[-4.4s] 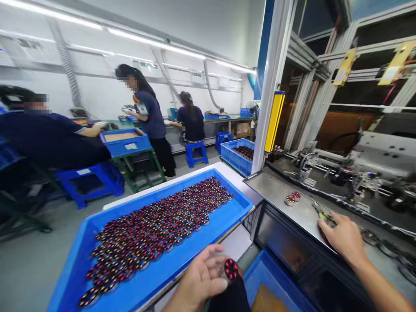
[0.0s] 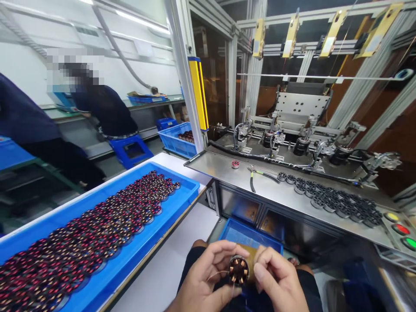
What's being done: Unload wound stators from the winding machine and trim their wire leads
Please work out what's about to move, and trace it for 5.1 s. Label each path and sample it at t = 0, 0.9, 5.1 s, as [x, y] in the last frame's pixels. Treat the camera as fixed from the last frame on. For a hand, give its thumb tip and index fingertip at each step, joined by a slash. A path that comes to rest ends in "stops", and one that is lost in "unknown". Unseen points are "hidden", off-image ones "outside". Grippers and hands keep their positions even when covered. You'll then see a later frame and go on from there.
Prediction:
copper-wound stator: [239, 270] [235, 271] [238, 283]
left hand: [241, 286]/[236, 251] [239, 284]/[236, 257] [214, 280]/[234, 254]
right hand: [257, 266]/[261, 283] [254, 260]/[250, 274] unknown

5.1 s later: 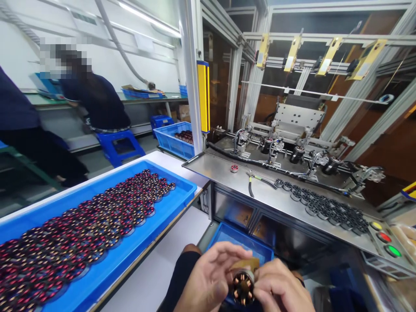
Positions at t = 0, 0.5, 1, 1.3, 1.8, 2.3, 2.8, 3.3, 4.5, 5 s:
copper-wound stator: [244, 288] [249, 285] [254, 286] [256, 285] [251, 284] [247, 287] [242, 273] [255, 271] [257, 254] [254, 265]
left hand: [221, 285]/[238, 259] [238, 311]/[235, 282] [245, 286]/[251, 279] [247, 285]/[251, 279] [227, 262]/[248, 256] [223, 273]/[240, 256] [223, 276]/[227, 245] [253, 291]/[258, 254] [251, 291]/[246, 227] [259, 287]/[254, 251]

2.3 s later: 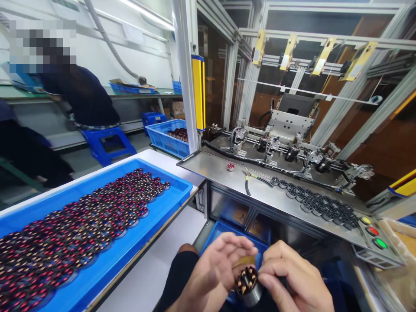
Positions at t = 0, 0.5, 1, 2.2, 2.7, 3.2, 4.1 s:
copper-wound stator: [248, 285] [242, 272] [255, 269] [256, 252] [253, 263] [255, 268] hidden
left hand: [223, 273]/[239, 255] [223, 276]/[226, 245] [254, 290]/[258, 253] [251, 289]/[245, 226] [258, 285]/[253, 249] [259, 289]/[257, 254] unknown
right hand: [264, 275]/[261, 285] [269, 266]/[264, 278] [276, 264]/[270, 275] [263, 267]/[247, 252] [258, 282]/[263, 263] [269, 279]/[270, 291] [280, 278]/[281, 272]

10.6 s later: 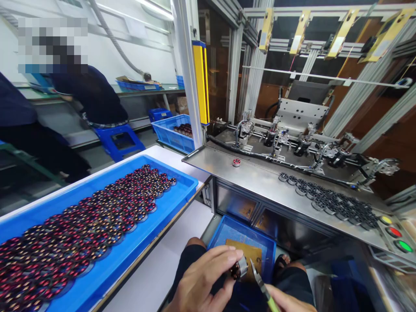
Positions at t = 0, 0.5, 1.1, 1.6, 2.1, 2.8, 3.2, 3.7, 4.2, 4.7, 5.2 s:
copper-wound stator: [239, 267] [211, 267] [151, 265] [162, 199] hidden hidden hidden hidden hidden hidden hidden
red-wound stator: [237, 162] [237, 162] [237, 162] [237, 162] [237, 162] [235, 161] [226, 240] [246, 273] [248, 260] [252, 270] [254, 259]
yellow-green handled wire cutters: hidden [267, 190] [255, 176] [253, 173] [253, 173] [259, 176] [263, 179] stops
left hand: [227, 275]/[238, 259] [197, 272]/[216, 238] [156, 277]/[158, 235] [171, 199]/[171, 193] [197, 173]/[197, 166] [240, 167]/[239, 151] [224, 251]/[205, 228] [250, 292]/[230, 236] [247, 271]/[237, 233] [255, 290]/[248, 238] [258, 279]/[258, 245]

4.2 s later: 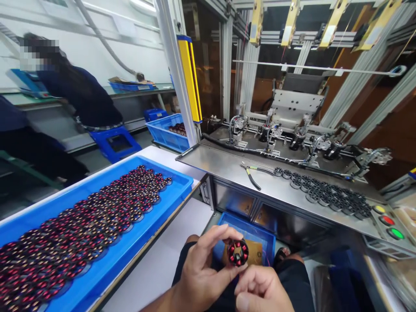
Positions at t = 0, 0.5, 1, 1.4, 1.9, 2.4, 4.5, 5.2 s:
red-wound stator: [237, 252] [242, 262] [244, 251] [243, 262] [239, 263] [239, 268] [241, 281] [246, 280]
left hand: [237, 263]/[223, 227] [244, 281]/[236, 231] [245, 270]/[247, 238] [246, 276]/[247, 247] [244, 270]/[248, 248] [241, 272]/[245, 251] [249, 311]/[251, 267] [256, 306]/[247, 263]
right hand: [233, 304]/[235, 302] [255, 262]/[259, 280] [249, 275]/[258, 290] [253, 280]/[260, 277] [257, 273]/[258, 271] [253, 269]/[257, 251] [258, 310]/[257, 277] unknown

